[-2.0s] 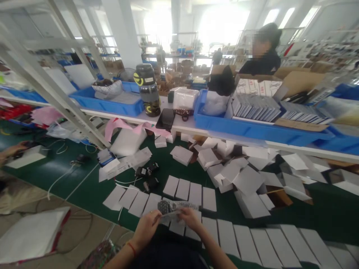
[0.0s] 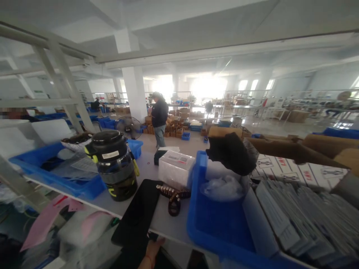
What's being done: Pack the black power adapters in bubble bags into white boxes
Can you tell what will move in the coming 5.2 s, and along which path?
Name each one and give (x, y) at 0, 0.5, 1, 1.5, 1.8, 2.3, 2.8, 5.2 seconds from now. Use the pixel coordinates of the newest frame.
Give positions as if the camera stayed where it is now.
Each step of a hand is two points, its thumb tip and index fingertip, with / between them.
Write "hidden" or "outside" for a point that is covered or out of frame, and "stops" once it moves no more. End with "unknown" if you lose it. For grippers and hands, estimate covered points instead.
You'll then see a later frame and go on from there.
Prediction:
white cardboard box: hidden (172, 253) hidden hidden outside outside outside hidden

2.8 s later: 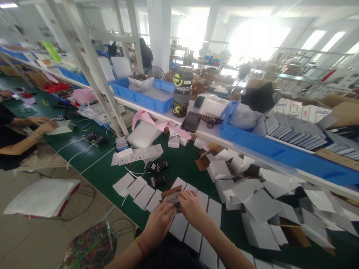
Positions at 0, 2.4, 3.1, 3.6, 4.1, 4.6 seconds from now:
white cardboard box: (172, 198) hidden hidden (171, 212) (173, 209) (170, 212)

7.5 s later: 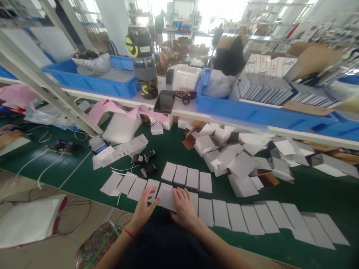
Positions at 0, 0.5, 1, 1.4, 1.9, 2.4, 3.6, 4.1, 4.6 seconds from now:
white cardboard box: (167, 197) (231, 185) (223, 185) (218, 184) stops
black adapter with metal valve and white cable: (149, 170) (149, 170) (149, 170) (150, 168) (154, 155) (202, 185) (222, 207) (228, 210) (229, 206)
left hand: (158, 197)/(156, 188) (147, 207)/(145, 207) (144, 199)/(145, 199) (150, 173)/(147, 164) (155, 159)/(150, 152) (211, 191)/(196, 174) (210, 178)/(234, 187) (212, 181)/(233, 188) (224, 186)/(225, 184)
right hand: (173, 212)/(171, 190) (221, 187)/(237, 184) unknown

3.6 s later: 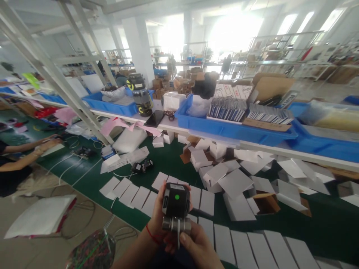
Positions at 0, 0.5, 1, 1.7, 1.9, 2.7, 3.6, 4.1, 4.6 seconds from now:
black adapter with metal valve and white cable: (177, 207) (181, 212) (188, 211) (183, 207) (183, 208) (181, 213) (184, 203) (184, 206) (182, 211)
left hand: (168, 179)/(188, 190) (172, 183)/(191, 192) (178, 187)/(188, 190) (172, 183)/(189, 190) (172, 183)/(190, 190) (181, 220)/(182, 197) (181, 198)/(179, 188) (182, 202)/(180, 192) (184, 208)/(182, 199)
right hand: (179, 235)/(166, 234) (185, 237)/(174, 226) (193, 214)/(184, 223) (194, 218)/(186, 213) (192, 219)/(184, 216) (197, 228)/(196, 213) (181, 248)/(181, 262) (179, 252)/(183, 264) (200, 221)/(204, 236)

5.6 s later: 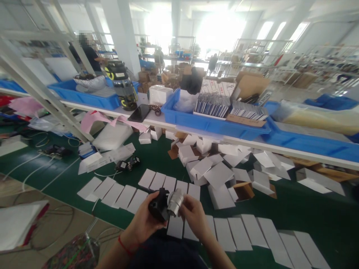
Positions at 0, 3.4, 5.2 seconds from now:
black adapter with metal valve and white cable: (165, 204) (134, 193) (141, 203)
clear bubble bag: hidden (115, 192) (145, 202)
left hand: (162, 191)/(165, 201) (132, 205)/(124, 206) (140, 220)/(138, 220)

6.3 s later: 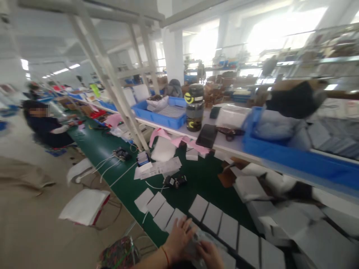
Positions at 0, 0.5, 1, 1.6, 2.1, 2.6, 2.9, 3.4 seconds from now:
black adapter with metal valve and white cable: (195, 247) (207, 242) (261, 252) outside outside outside outside outside
clear bubble bag: (201, 245) (222, 237) (263, 248) outside outside outside outside outside
white cardboard box: (251, 188) (251, 188) (251, 188) (275, 211) (227, 224) (232, 226) (230, 225) (228, 231)
left hand: (197, 258)/(196, 228) (215, 242)/(207, 236) (266, 244)/(257, 236) (292, 228)/(282, 208) (220, 227)/(224, 209) (237, 243)/(240, 248) (233, 241)/(236, 247) (232, 243)/(238, 247)
right hand: (192, 242)/(197, 250) (251, 252)/(242, 238) (274, 258)/(257, 241) outside outside outside outside outside

